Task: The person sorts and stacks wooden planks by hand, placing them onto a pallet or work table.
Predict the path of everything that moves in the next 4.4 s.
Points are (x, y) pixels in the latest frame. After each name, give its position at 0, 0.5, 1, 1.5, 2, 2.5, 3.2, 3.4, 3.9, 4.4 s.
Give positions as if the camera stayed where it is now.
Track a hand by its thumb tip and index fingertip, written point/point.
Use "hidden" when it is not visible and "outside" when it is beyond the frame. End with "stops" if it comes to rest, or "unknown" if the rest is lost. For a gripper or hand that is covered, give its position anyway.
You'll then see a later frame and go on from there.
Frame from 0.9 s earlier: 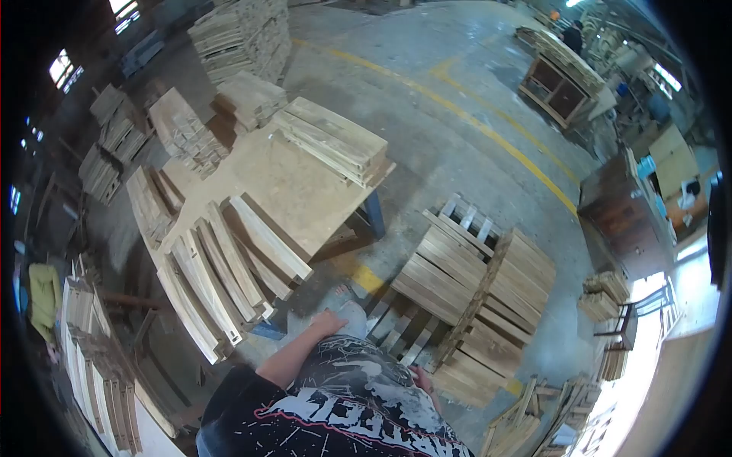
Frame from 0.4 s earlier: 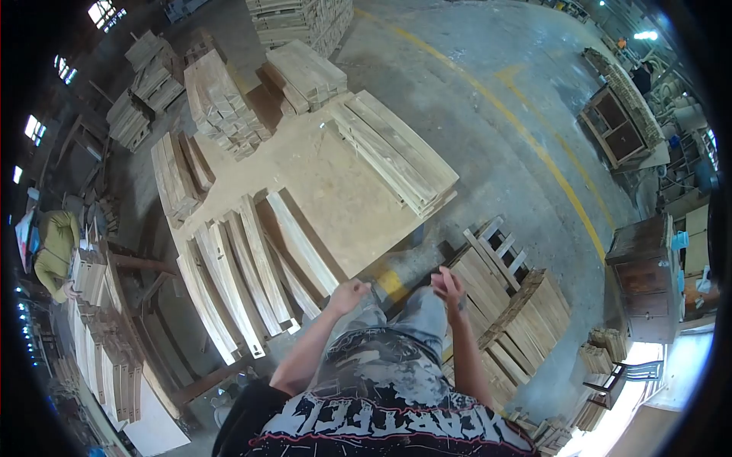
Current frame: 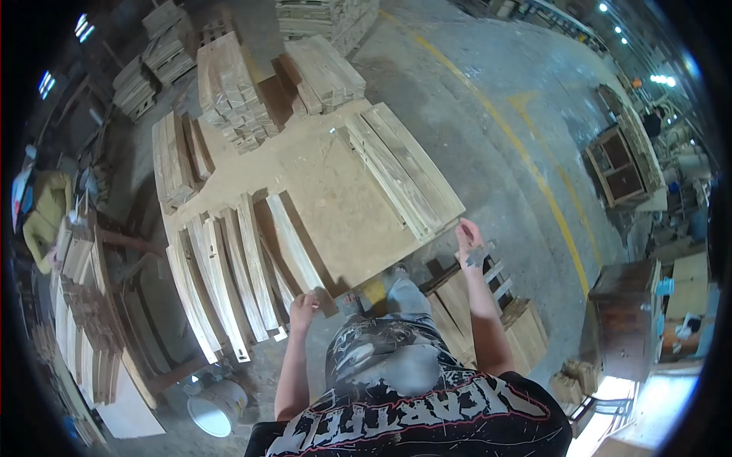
curved wooden plank with slots: (421, 159) (420, 153) (418, 145) (396, 159) (341, 203) (343, 215) (343, 219) (334, 225) (335, 229) (339, 229)
curved wooden plank with slots: (223, 286) (223, 286) (223, 286) (223, 286) (223, 286) (224, 281) (236, 274) (271, 256) (323, 237) (320, 245)
left hand: (311, 292)/(315, 299) (366, 241)/(366, 248) (386, 234)/(387, 241) (387, 222)/(383, 228) (296, 288)/(294, 294) (238, 318)/(228, 322) (260, 323)/(249, 328) (288, 308)/(283, 307) (352, 286)/(345, 289) (337, 288)/(355, 283)
right hand: (458, 228)/(462, 220) (456, 190)/(458, 183) (446, 159)/(437, 161) (435, 177)/(420, 181) (366, 234)/(372, 219) (383, 261)/(390, 242) (390, 273)/(395, 259) (378, 280)/(385, 270) (383, 287)/(390, 281) (383, 269)/(372, 285)

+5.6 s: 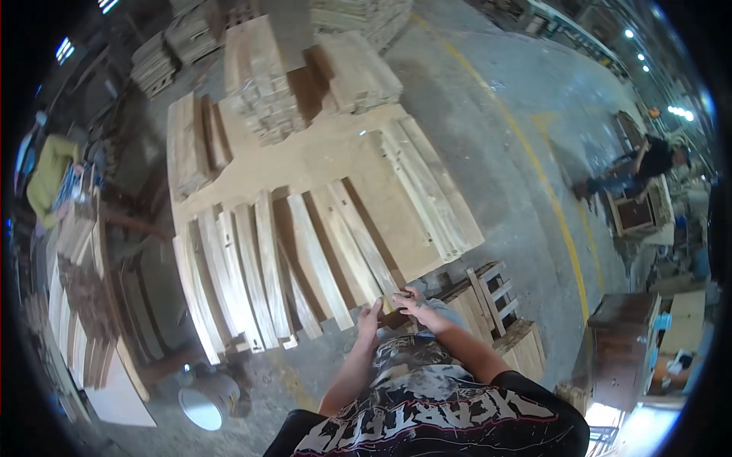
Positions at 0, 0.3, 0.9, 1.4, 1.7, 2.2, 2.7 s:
curved wooden plank with slots: (364, 236) (363, 238) (354, 227) (278, 265) (185, 375) (139, 404) (121, 368)
curved wooden plank with slots: (352, 251) (349, 248) (341, 245) (274, 286) (182, 393) (132, 400) (121, 367)
left hand: (376, 301)/(381, 305) (381, 299)/(384, 305) (376, 298)/(372, 305) (315, 313)/(292, 296) (212, 398)/(196, 390) (136, 402)/(144, 408) (115, 342)/(114, 345)
right hand: (392, 297)/(401, 288) (395, 293)/(406, 282) (352, 267)/(373, 238) (317, 296)/(295, 267) (298, 294)/(287, 280) (291, 276)/(293, 267) (305, 296)/(310, 287)

